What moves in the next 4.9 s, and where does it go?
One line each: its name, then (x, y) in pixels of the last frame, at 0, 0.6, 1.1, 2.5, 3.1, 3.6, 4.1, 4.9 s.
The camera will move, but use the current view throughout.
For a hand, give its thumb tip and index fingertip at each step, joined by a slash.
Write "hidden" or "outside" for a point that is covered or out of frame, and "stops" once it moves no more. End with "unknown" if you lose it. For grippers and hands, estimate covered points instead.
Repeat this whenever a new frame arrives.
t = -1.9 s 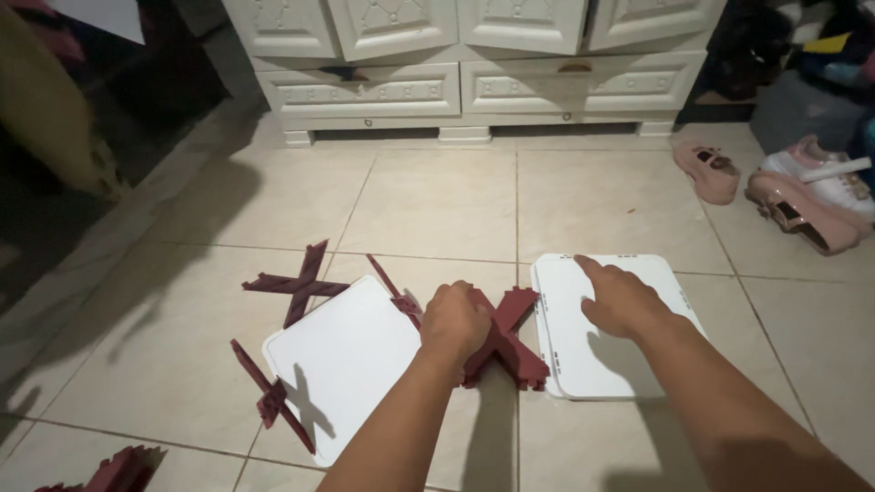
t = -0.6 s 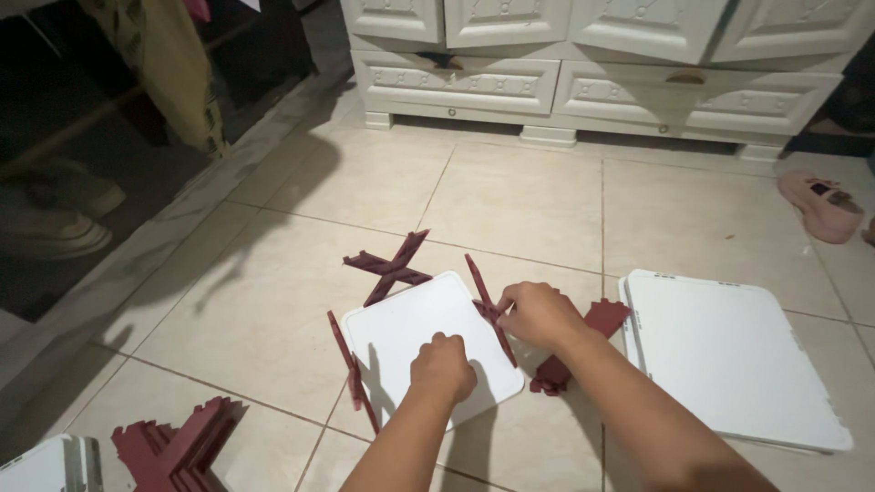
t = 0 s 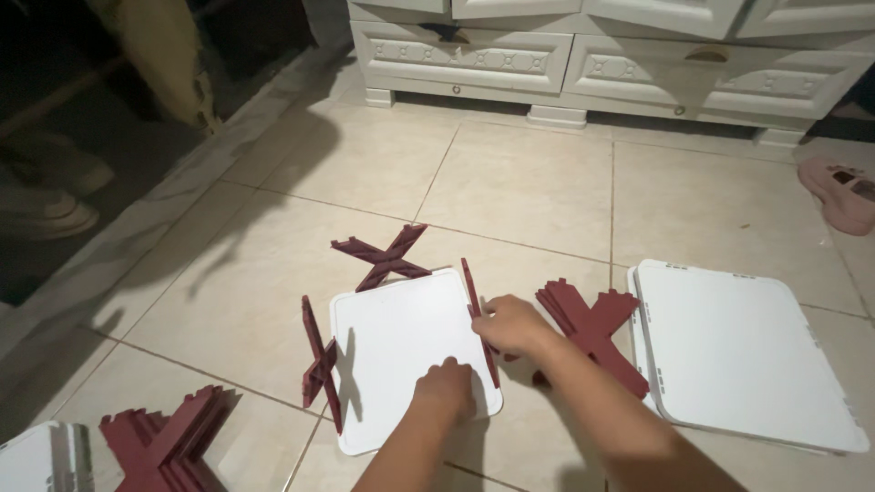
maroon X-shaped plastic support: (480, 323) (481, 319) (482, 319) (483, 315) (467, 268) (540, 280) (573, 290) (613, 328)
left hand: (463, 404)/(464, 381) (484, 440)/(484, 380) (485, 422)/(487, 374) (477, 408)/(479, 349) (479, 390)/(480, 352) (481, 372)/(477, 348) (509, 298)/(532, 293) (575, 362)/(574, 344)
right hand: (476, 327)/(480, 322) (475, 334)/(468, 323) (477, 325)/(470, 327) (489, 325)/(482, 323) (476, 282)/(463, 267) (538, 294)/(508, 256) (584, 318)/(568, 253) (617, 368)/(634, 334)

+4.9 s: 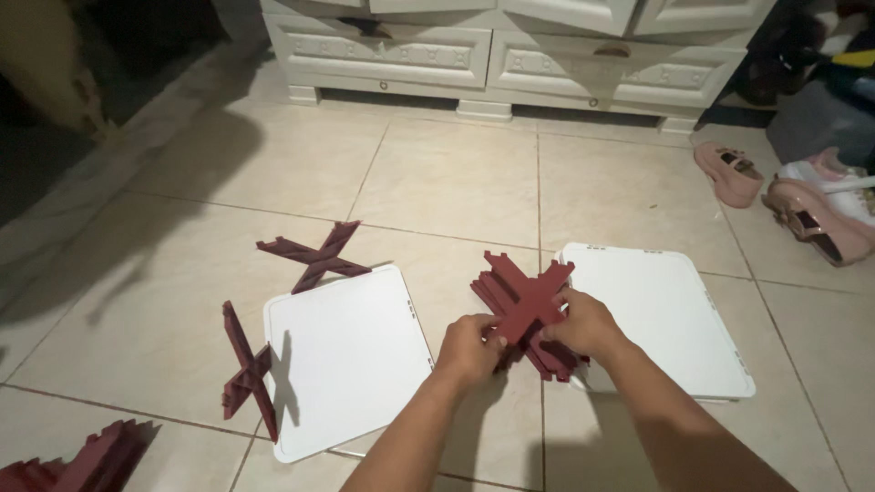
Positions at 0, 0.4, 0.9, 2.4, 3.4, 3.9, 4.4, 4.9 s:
white square plastic shelf panel: (349, 359) (349, 359) (349, 359) (344, 356) (380, 337) (390, 330) stops
maroon X-shaped plastic support: (532, 301) (528, 308) (521, 310) (494, 318) stops
maroon X-shaped plastic support: (250, 374) (250, 374) (250, 374) (249, 369) (292, 372) (287, 366) stops
left hand: (501, 338)/(501, 321) (499, 350)/(504, 353) (484, 372)/(496, 360) (293, 427)/(286, 412) (323, 434)/(336, 394) (354, 428)/(343, 384) (360, 429)/(346, 387) (323, 442)/(353, 389)
right hand: (542, 338)/(556, 305) (540, 347)/(543, 314) (536, 336)/(544, 313) (427, 411)/(401, 387) (310, 393)/(307, 359) (308, 384)/(302, 374) (310, 387)/(301, 385) (310, 388)/(301, 386)

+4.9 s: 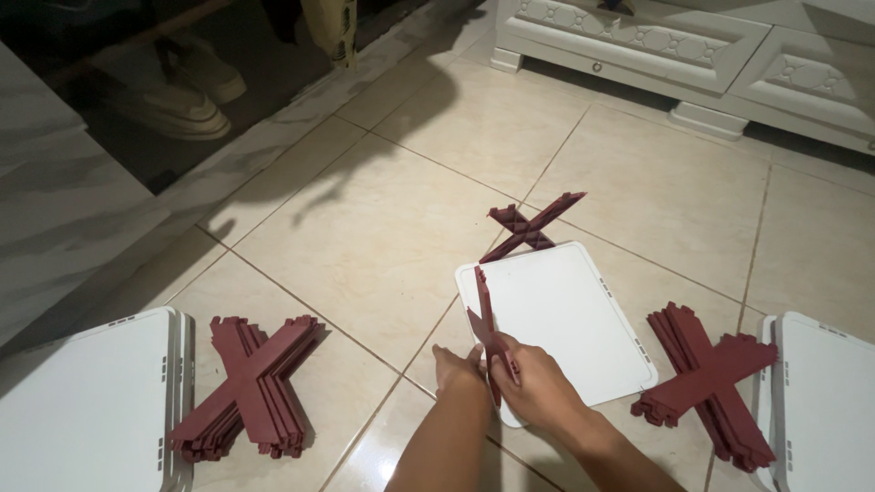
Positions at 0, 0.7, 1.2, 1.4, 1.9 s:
maroon X-shaped plastic support: (492, 339) (494, 337) (535, 262) (553, 281) (578, 306)
left hand: (455, 401)/(492, 365) (444, 391)/(487, 364) (481, 393)/(488, 355) (479, 362)/(494, 320) (536, 340)/(532, 302)
right hand: (494, 360)/(481, 352) (498, 361)/(484, 355) (542, 283)/(539, 277) (556, 291)/(555, 289) (592, 298)/(580, 304)

